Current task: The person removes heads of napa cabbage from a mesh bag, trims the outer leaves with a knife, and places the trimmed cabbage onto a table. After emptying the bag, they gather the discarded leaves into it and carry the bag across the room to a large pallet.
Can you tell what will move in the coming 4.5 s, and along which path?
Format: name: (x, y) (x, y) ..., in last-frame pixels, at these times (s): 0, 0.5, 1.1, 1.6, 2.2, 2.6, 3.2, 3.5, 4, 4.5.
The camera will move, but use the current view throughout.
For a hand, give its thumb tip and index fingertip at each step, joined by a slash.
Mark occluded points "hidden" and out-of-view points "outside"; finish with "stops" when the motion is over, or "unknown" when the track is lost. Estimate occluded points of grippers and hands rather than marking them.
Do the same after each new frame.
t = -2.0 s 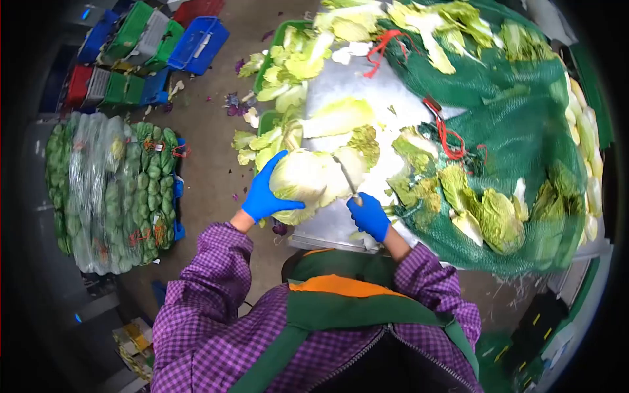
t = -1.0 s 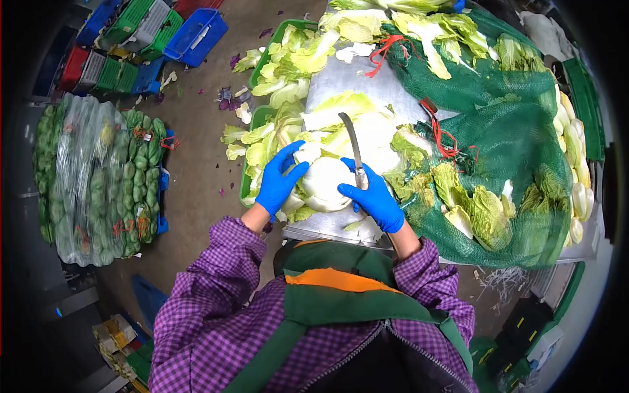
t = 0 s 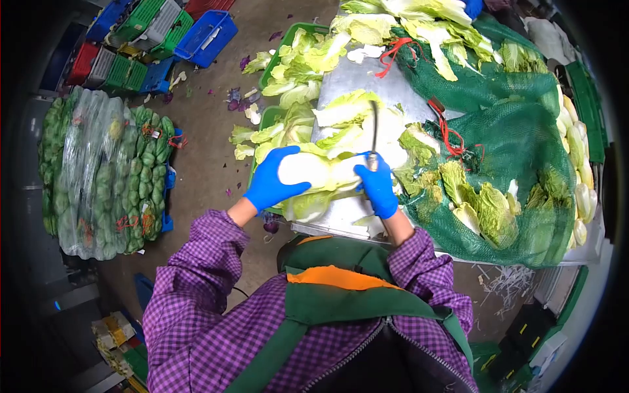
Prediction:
curved knife: (374, 140) (381, 135) (322, 118) (313, 139) (351, 144) (334, 128) (527, 254) (570, 269) (582, 246) (591, 248)
napa cabbage head: (313, 172) (246, 152) (276, 155) (274, 152) (250, 141) (283, 148) (515, 206) (572, 242) (566, 242) (566, 241)
napa cabbage head: hidden hidden hidden hidden hidden hidden hidden (543, 250) (538, 251) (541, 222)
green mesh bag: (499, 182) (499, 182) (499, 182) (499, 182) (499, 182) (499, 182) (499, 182) (499, 182) (508, 197) (513, 193)
left hand: (304, 184)/(296, 149) (206, 168)/(231, 154) (264, 186)/(247, 152) (270, 185)/(241, 152) (221, 165)/(245, 147) (297, 185)/(283, 156) (508, 192)/(513, 183) (537, 240)/(546, 239) (533, 246)/(545, 254) (532, 215)/(551, 218)
right hand: (356, 168)/(356, 160) (355, 145)/(359, 142) (305, 143)/(307, 139) (305, 165)/(307, 164) (335, 164)/(339, 168) (322, 147)/(319, 138) (538, 243)/(530, 224) (581, 263)/(579, 255) (581, 239)/(579, 238) (587, 245)/(587, 237)

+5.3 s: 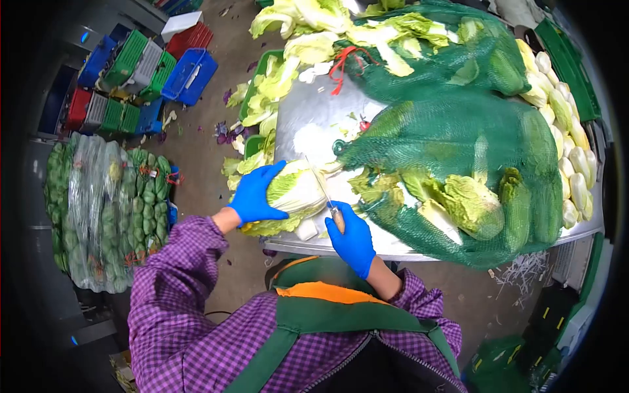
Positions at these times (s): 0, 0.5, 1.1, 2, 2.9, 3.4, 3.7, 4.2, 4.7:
curved knife: (325, 195) (323, 202) (324, 193) (291, 176) (261, 130) (258, 121) (250, 151) (249, 133) (264, 143)
napa cabbage head: (293, 192) (296, 187) (300, 182) (265, 190) (264, 184) (249, 181) (242, 178) (252, 183) (249, 178)
right hand: (328, 220)/(334, 200) (322, 215)/(328, 212) (330, 206)/(334, 204) (299, 191)/(297, 181) (267, 143)/(276, 136) (257, 144)/(270, 141) (246, 184)/(263, 146) (244, 162)/(259, 143) (252, 176)/(268, 156)

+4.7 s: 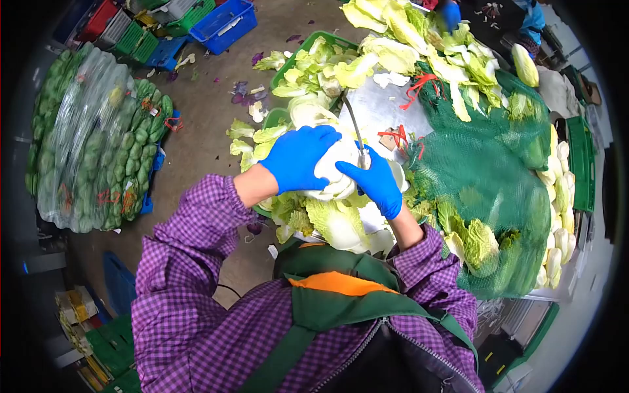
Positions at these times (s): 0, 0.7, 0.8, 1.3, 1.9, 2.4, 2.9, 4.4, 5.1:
curved knife: (358, 136) (366, 145) (382, 155) (326, 122) (349, 118) (302, 162) (330, 118) hidden (500, 229)
napa cabbage head: (329, 165) (315, 155) (311, 151) (259, 140) (271, 170) (258, 140) (272, 128) (573, 243) (574, 236)
napa cabbage head: (481, 246) (481, 246) (481, 246) (481, 246) (481, 246) (481, 246) (481, 246) (488, 247) (425, 232)
left hand: (325, 180)/(339, 140) (303, 160)/(318, 127) (295, 162)/(308, 131) (253, 162)/(263, 119) (250, 199)/(267, 178) (257, 161)/(230, 127) (235, 135)/(265, 130) (495, 254)/(498, 236) (432, 230)/(425, 223)
right hand: (339, 165)/(350, 148) (353, 173)/(354, 162) (373, 176)/(381, 164) (306, 140)/(309, 138) (324, 131)/(330, 132) (284, 156)/(283, 163) (300, 138)/(319, 119) (569, 244)/(567, 245) (492, 241)/(488, 234)

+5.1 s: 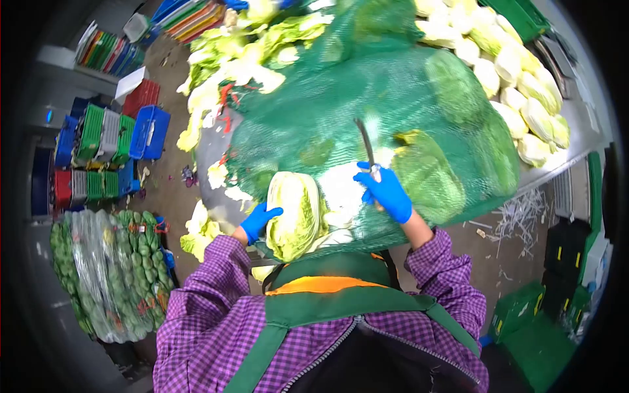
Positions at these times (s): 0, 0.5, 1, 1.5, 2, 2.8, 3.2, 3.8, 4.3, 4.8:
curved knife: (369, 155) (224, 201) (228, 199) (219, 206) (224, 202) (199, 188) (216, 205) (222, 197) (204, 188) (212, 163)
napa cabbage head: (294, 214) (202, 207) (181, 205) (209, 205) (211, 205) (197, 208) (205, 233) (209, 224) (203, 220) (194, 216)
left hand: (285, 212)/(288, 206) (195, 225)/(188, 192) (162, 177)/(168, 171) (215, 219)/(195, 192) (215, 218)/(197, 190) (188, 213)/(179, 199) (181, 233)/(182, 224) (144, 221)/(141, 214) (199, 227)/(193, 215) (187, 228)/(174, 218)
right hand: (359, 177)/(358, 171) (216, 227)/(223, 209) (227, 218)/(231, 205) (222, 216)/(226, 209) (233, 213)/(235, 209) (193, 212)/(202, 201) (215, 228)/(220, 218) (222, 215)/(227, 218) (207, 207)/(210, 186) (208, 184)/(218, 183)

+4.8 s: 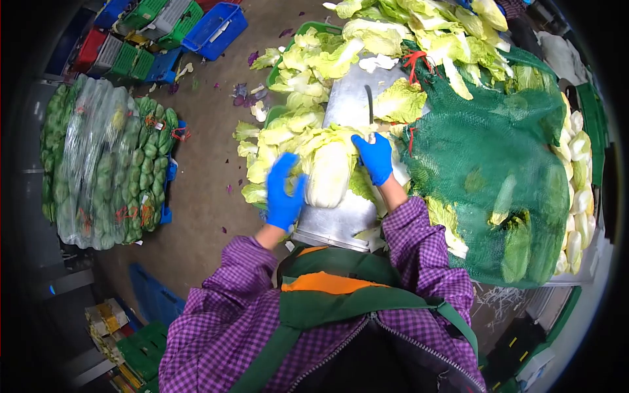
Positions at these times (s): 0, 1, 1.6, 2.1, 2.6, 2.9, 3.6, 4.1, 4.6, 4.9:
curved knife: (371, 118) (314, 133) (320, 130) (384, 140) (480, 181) (553, 222) (570, 208) (578, 236) (589, 234) (463, 217)
napa cabbage head: (329, 171) (253, 146) (238, 143) (334, 156) (452, 147) (565, 207) (591, 239) (591, 239) hidden hidden
napa cabbage head: hidden hidden hidden hidden (557, 200) (557, 200) (560, 198) (556, 207) (444, 227) (377, 189)
green mesh bag: (486, 196) (486, 196) (486, 196) (486, 196) (486, 196) (486, 196) (504, 199) (517, 211) (494, 203) (494, 206)
left hand: (307, 180)/(290, 156) (249, 172)/(251, 146) (217, 169)/(251, 134) (348, 194)/(300, 126) (421, 154)/(422, 138) (524, 219)/(522, 210) (549, 189)/(541, 185) (540, 184)/(540, 188) (409, 230)/(418, 182) (347, 215)/(348, 147)
right hand: (353, 138)/(359, 142) (291, 149)/(295, 157) (291, 152)/(300, 139) (356, 166)/(361, 166) (476, 197)/(463, 176) (549, 225)/(541, 225) (571, 202)/(567, 203) (588, 222)/(587, 221) (588, 228)/(594, 226) (455, 218)/(457, 201)

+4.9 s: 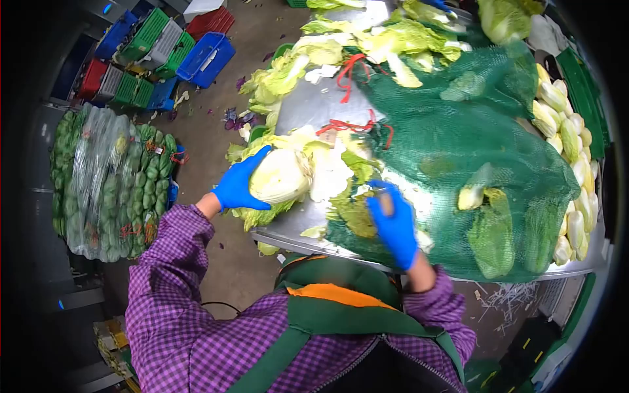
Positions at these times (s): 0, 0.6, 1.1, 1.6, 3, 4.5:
curved knife: (384, 199) (291, 186) (306, 184) (306, 174) (302, 171) (307, 142)
napa cabbage head: (278, 178) (264, 176) (273, 170) (267, 167) stops
left hand: (271, 206)/(269, 149) (265, 203)/(266, 154) (270, 199)/(271, 151) (263, 197)/(266, 151) (263, 199)/(263, 153) (270, 174)/(266, 158)
right hand: (371, 200)/(376, 184) (291, 206)/(299, 203) (305, 195)/(312, 193) (307, 188)/(312, 189) (310, 188)/(312, 185) (290, 169)/(310, 155)

